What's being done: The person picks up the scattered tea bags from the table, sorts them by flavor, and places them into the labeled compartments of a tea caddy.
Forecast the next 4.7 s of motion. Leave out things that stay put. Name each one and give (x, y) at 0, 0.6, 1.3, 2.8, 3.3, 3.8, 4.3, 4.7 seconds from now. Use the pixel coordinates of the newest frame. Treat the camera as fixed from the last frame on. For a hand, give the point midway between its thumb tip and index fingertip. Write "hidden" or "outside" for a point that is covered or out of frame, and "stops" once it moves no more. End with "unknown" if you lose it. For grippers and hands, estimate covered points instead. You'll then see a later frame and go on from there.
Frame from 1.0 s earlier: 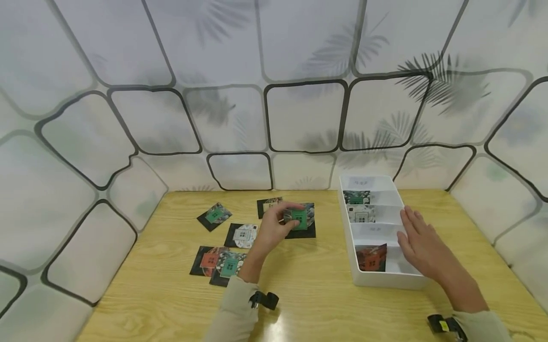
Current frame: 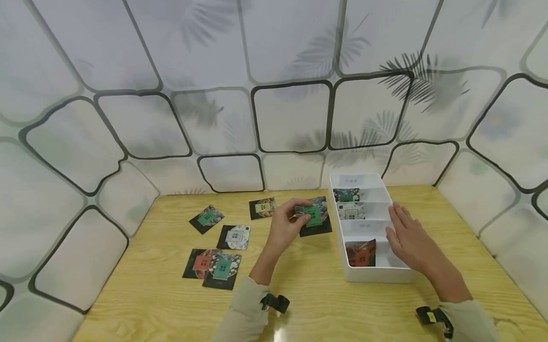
green and black tea bag: (313, 216) (330, 211) (348, 207) (356, 231) stops
left hand: (311, 210) (328, 204) (345, 202) (354, 222) (350, 219) (335, 213) (315, 202) (300, 198)

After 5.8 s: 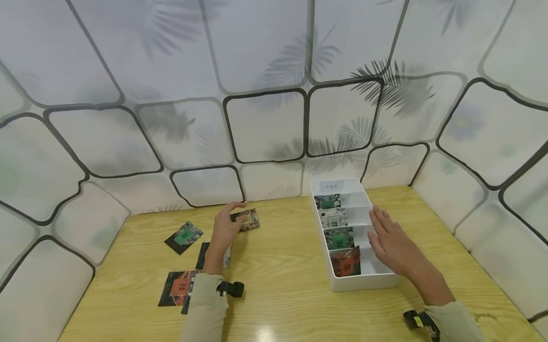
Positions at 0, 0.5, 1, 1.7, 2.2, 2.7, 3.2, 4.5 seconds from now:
yellow and black tea bag: (245, 220) (246, 219) (247, 221) (241, 223) (241, 224) (243, 225) (247, 223) (290, 194)
left hand: (246, 210) (244, 214) (247, 221) (245, 221) (243, 218) (241, 217) (247, 217) (287, 191)

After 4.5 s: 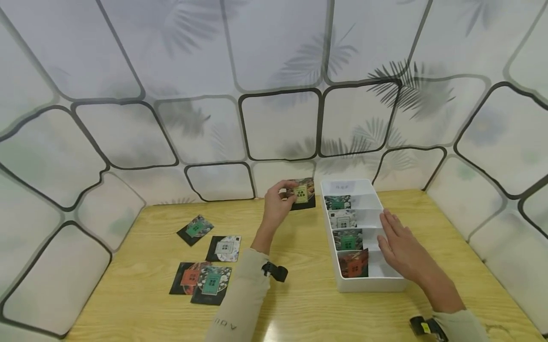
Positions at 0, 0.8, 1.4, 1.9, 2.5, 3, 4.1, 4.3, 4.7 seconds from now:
yellow and black tea bag: (301, 194) (324, 181) (335, 176) (337, 179) (338, 185) (334, 190) stops
left hand: (298, 190) (321, 178) (331, 174) (333, 179) (334, 183) (332, 184) (309, 209) (301, 215) (288, 224)

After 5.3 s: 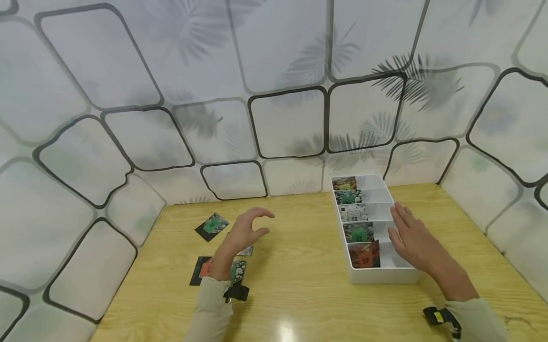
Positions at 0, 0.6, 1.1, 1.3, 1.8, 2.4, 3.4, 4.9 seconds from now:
white and black tea bag: (243, 250) (243, 250) (243, 250) (240, 243) (239, 242) (238, 235) (242, 220) (270, 217)
left hand: (271, 223) (250, 225) (244, 234) (243, 238) (242, 240) (241, 232) (242, 216) (268, 211)

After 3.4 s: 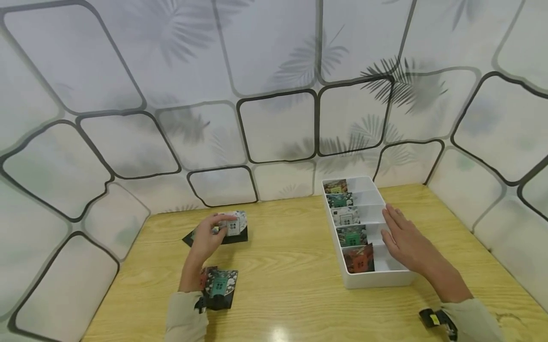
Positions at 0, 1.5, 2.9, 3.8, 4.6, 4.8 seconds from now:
white and black tea bag: (232, 227) (261, 223) (301, 203) (327, 197) (345, 199) (345, 201)
left hand: (232, 223) (259, 217) (297, 200) (322, 191) (340, 194) (341, 195)

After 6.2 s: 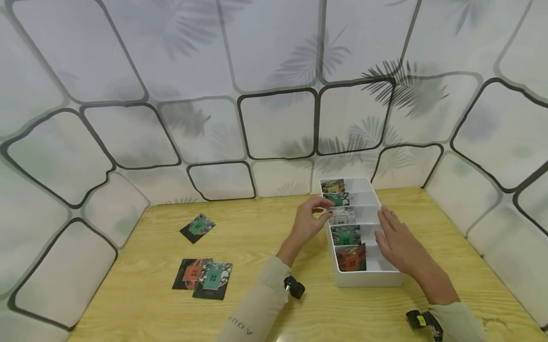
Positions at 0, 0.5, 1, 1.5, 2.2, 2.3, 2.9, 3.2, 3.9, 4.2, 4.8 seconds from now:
teal and black tea bag: (212, 280) (212, 280) (212, 280) (212, 280) (212, 280) (212, 280) (212, 280) (212, 280) (213, 277) (214, 277) (225, 260)
left hand: (332, 209) (315, 216) (292, 222) (273, 224) (253, 237) (248, 240) (224, 255) (217, 262) (217, 274) (220, 273) (230, 255)

